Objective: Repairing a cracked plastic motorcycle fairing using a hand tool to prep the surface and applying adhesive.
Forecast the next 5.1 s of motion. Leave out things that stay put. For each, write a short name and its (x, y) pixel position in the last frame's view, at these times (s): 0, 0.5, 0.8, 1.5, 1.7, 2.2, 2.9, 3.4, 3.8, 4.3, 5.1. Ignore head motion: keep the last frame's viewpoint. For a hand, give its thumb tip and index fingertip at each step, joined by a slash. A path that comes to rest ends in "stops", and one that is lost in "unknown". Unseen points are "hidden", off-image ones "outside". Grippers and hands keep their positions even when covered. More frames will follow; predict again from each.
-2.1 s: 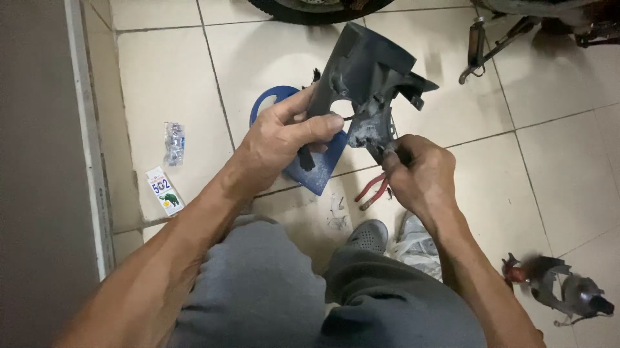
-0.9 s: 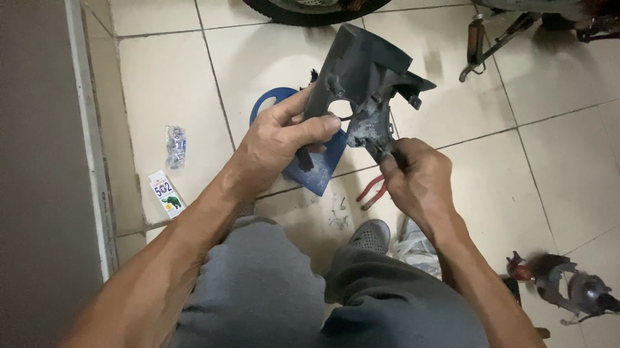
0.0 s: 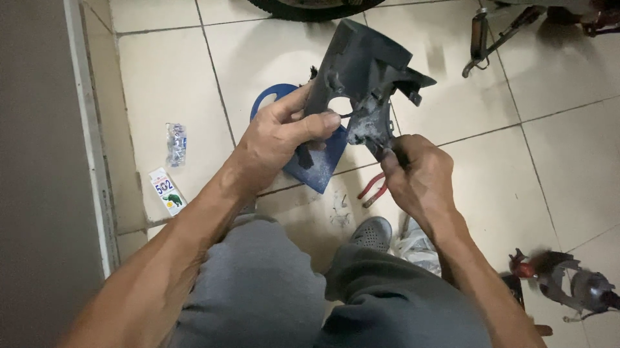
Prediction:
cracked black plastic fairing with turn signal: (364, 82) (341, 122) (328, 144) (292, 103) (288, 100) (299, 103) (317, 109) (321, 102) (347, 125) (353, 134) (332, 121)
small glue bottle with thin nozzle: (388, 156) (399, 166) (390, 187) (371, 188) (366, 173) (371, 159) (366, 149) (384, 138) hidden hidden (385, 150)
left hand: (335, 116)/(344, 87) (328, 161)/(323, 107) (314, 183)/(323, 148) (280, 124)/(271, 103) (260, 112)/(266, 108) (265, 124)/(274, 110) (290, 164)/(294, 123) (296, 161)/(295, 118) (314, 177)/(316, 114) (330, 183)/(334, 125) (304, 171)/(300, 118)
right hand: (389, 158)/(391, 158) (394, 171)/(390, 170) (384, 190)/(380, 188) (366, 192)/(363, 191) (363, 177)/(360, 177) (367, 162)/(367, 162) (368, 154)/(366, 156) (379, 140)/(382, 141) (366, 143)/(366, 155) (371, 152)/(359, 158) (392, 141)/(390, 140)

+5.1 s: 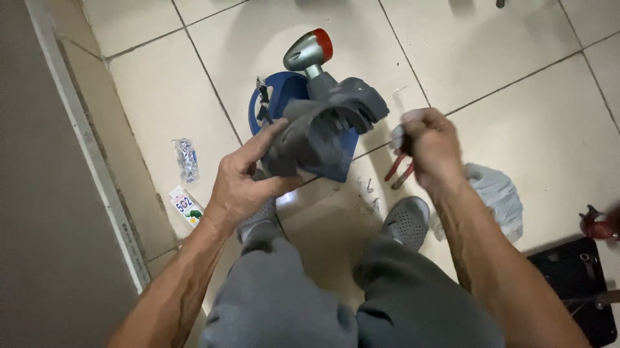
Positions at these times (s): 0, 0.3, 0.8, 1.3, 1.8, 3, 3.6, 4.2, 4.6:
cracked black plastic fairing with turn signal: (325, 121) (329, 120) (296, 106) (328, 129) (270, 86) (314, 63) (347, 61) (352, 70) (354, 71)
small glue bottle with thin nozzle: (401, 133) (375, 143) (389, 153) (367, 149) (371, 170) hidden hidden hidden hidden
left hand: (302, 186)/(287, 125) (314, 183)/(294, 120) (284, 164)/(260, 110) (310, 182)/(300, 131) (259, 126)/(249, 100) (233, 123)/(269, 120) (345, 259)/(312, 135) (352, 272)/(315, 139) (346, 263)/(315, 132)
right hand: (408, 121)/(405, 120) (367, 139)/(362, 142) (382, 155)/(378, 157) (363, 148)/(359, 148) (368, 172)/(370, 174) (470, 89)/(472, 47) (449, 123)/(496, 71) (448, 134)/(506, 79) (443, 137)/(503, 81)

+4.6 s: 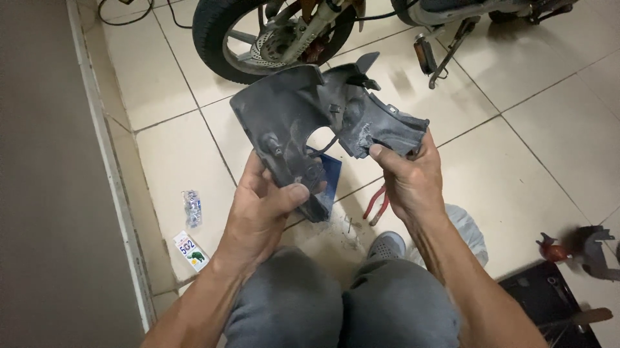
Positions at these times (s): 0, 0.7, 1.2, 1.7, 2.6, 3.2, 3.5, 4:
cracked black plastic fairing with turn signal: (318, 121) (315, 117) (288, 142) (293, 158) (301, 172) stops
bunch of small screws: (347, 227) (347, 227) (347, 227) (347, 227) (347, 227) (351, 223) (372, 233) (407, 249)
left hand: (309, 193)/(294, 143) (302, 189)/(290, 143) (282, 159)/(275, 163) (301, 175)/(284, 161) (295, 195)/(263, 184) (254, 210)/(235, 211) (247, 220)/(230, 220) (245, 226)/(232, 223)
right hand: (368, 151)/(393, 119) (371, 149)/(395, 116) (420, 219)/(427, 215) (425, 304)/(433, 300) (364, 228)/(364, 230) (350, 226)/(352, 234) (350, 226)/(353, 231) (404, 258)/(412, 256)

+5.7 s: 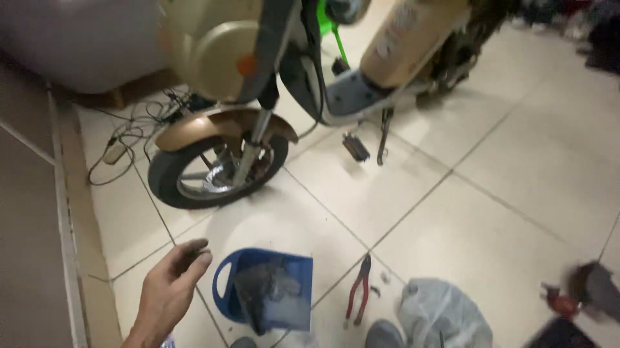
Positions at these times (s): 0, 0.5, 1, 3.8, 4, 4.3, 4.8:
brown-handled screwdriver: hidden hidden (470, 329) hidden hidden hidden outside
left hand: (206, 254)/(207, 246) (227, 192)/(226, 167) (260, 201)/(261, 186) (375, 196)/(369, 200) (374, 144)/(373, 159) outside outside

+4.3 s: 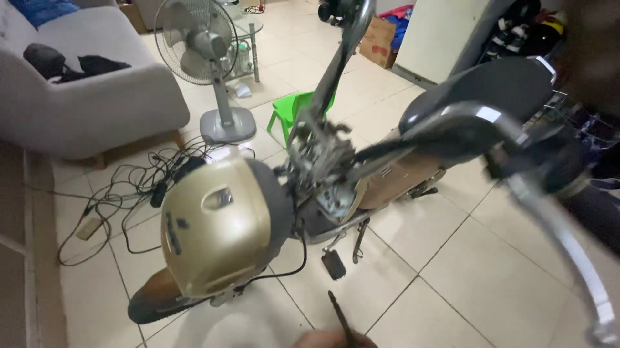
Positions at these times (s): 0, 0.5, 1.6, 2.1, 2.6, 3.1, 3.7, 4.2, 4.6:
brown-handled screwdriver: hidden (474, 280) (403, 203) (400, 207) (401, 208) (403, 206) (408, 200) (410, 201) (386, 223)
left hand: (347, 290)/(350, 284) (331, 68)/(332, 77) (341, 121)/(333, 132) (343, 121)/(337, 132) (342, 119)/(336, 131) (340, 117)/(336, 130) (337, 120)/(332, 131) (341, 116)/(335, 129) (341, 111)/(334, 127)

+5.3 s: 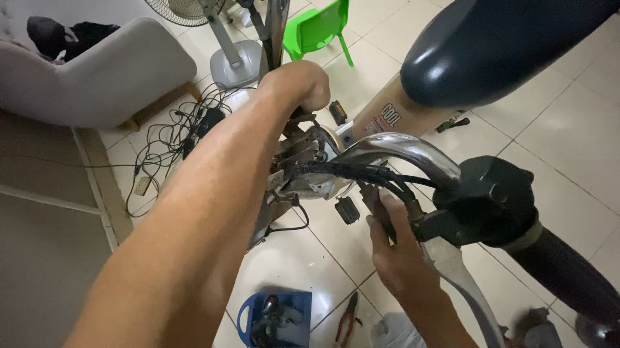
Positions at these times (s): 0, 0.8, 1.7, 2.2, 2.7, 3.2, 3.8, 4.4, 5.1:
brown-handled screwdriver: (372, 201) (368, 204) (367, 210) (378, 195) hidden hidden (347, 137) (347, 137) (383, 189)
left hand: (302, 94)/(303, 106) (300, 96)/(302, 108) (301, 98)/(304, 107) (303, 96)/(304, 106) (310, 98)/(312, 111) (311, 101)/(315, 111) (316, 103)/(317, 113) (319, 99)/(322, 111) (323, 98)/(322, 100)
right hand: (368, 222)/(374, 200) (372, 222)/(373, 206) (387, 224)/(372, 208) (371, 205)/(376, 190) (385, 186)/(389, 186) (366, 169)/(360, 150) (348, 140)/(357, 150) (347, 140)/(352, 149) (369, 189)/(370, 200)

